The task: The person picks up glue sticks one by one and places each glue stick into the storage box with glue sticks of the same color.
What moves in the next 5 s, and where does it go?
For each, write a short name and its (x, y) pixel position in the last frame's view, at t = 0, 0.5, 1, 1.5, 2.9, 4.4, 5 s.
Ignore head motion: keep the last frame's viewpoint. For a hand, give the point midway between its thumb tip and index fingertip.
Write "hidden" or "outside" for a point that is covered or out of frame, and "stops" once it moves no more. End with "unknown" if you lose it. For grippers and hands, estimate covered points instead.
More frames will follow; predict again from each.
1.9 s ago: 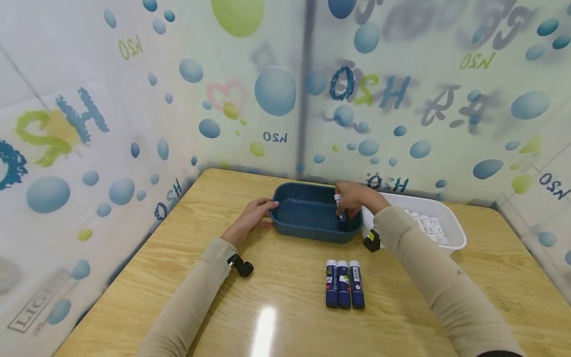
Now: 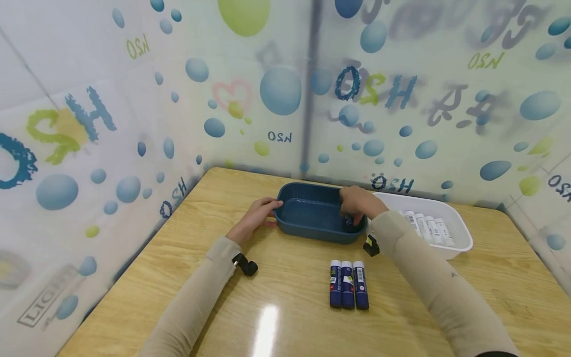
right hand: (339, 210) (340, 203) (346, 233) (344, 254) (345, 268) stops

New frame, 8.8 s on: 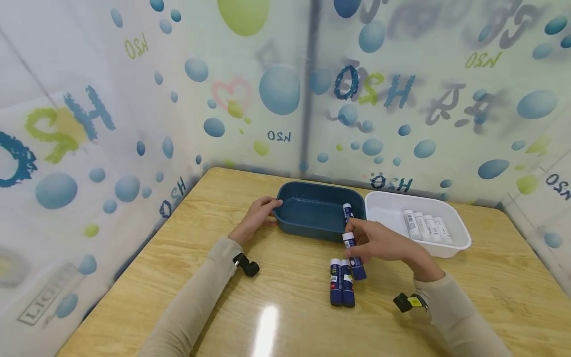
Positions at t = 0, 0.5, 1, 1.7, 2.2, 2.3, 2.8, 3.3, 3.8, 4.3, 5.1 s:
blue glue stick with white end: (354, 256) (351, 243) (348, 231) (346, 208) (345, 203) (345, 202) (344, 206) (342, 209) (342, 211) (340, 213) (340, 216)
right hand: (341, 246) (339, 235) (336, 222) (335, 199) (335, 194) (335, 193) (334, 197) (333, 201) (334, 202) (332, 204) (331, 208)

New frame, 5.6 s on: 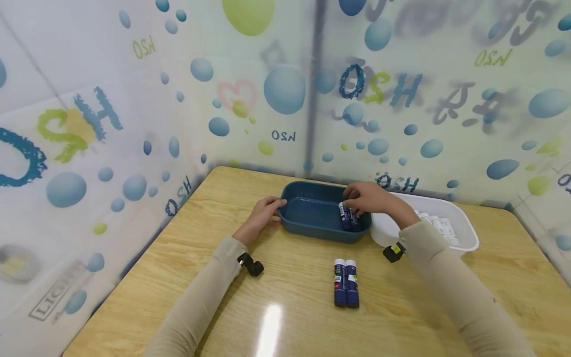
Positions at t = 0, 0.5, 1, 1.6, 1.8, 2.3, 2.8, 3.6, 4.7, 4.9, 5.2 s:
right hand: (339, 201) (344, 217) (342, 235) (346, 245) (346, 249) (345, 257) (343, 263) (341, 264) (345, 267) stops

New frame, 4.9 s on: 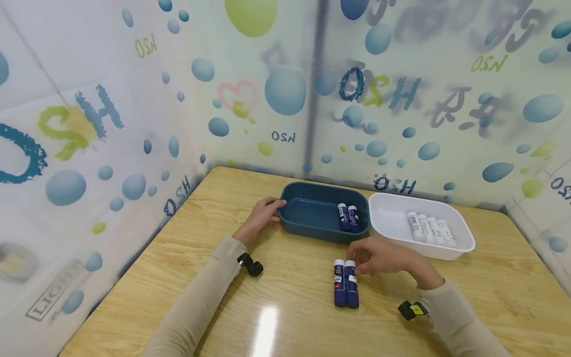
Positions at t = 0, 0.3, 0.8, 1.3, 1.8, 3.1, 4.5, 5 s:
blue glue stick with white end: (352, 284) (352, 284) (350, 284) (352, 283) (355, 279) (356, 269) (357, 252) (347, 229)
right hand: (346, 267) (345, 267) (343, 268) (346, 270) (349, 266) (347, 260) (351, 243) (342, 221)

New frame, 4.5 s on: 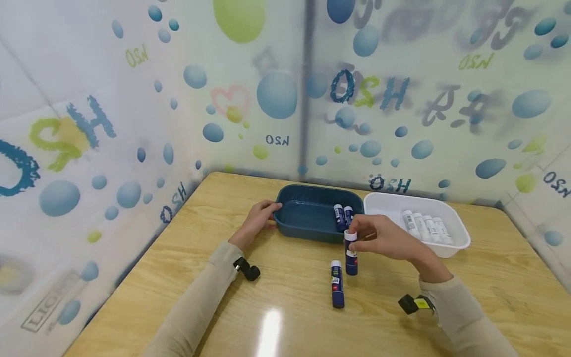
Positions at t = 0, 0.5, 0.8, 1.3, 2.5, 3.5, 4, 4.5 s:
blue glue stick with white end: (351, 252) (340, 230) (333, 220) (325, 205) (316, 203) (316, 202) (313, 203) (323, 207)
right hand: (345, 243) (334, 222) (326, 211) (319, 195) (307, 193) (307, 192) (305, 193) (314, 198)

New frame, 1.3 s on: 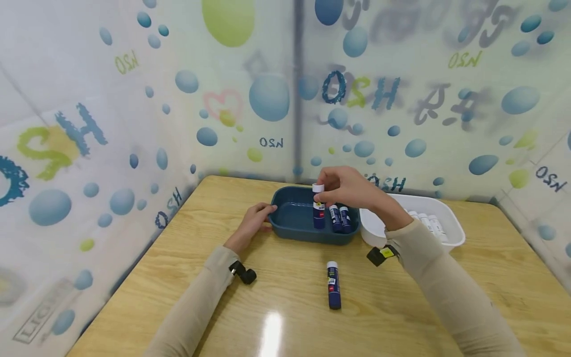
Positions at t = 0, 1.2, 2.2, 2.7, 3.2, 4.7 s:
blue glue stick with white end: (319, 206) (310, 204) (310, 203) (307, 204) (317, 208) (326, 222)
right hand: (312, 196) (300, 194) (301, 194) (299, 194) (308, 199) (315, 215)

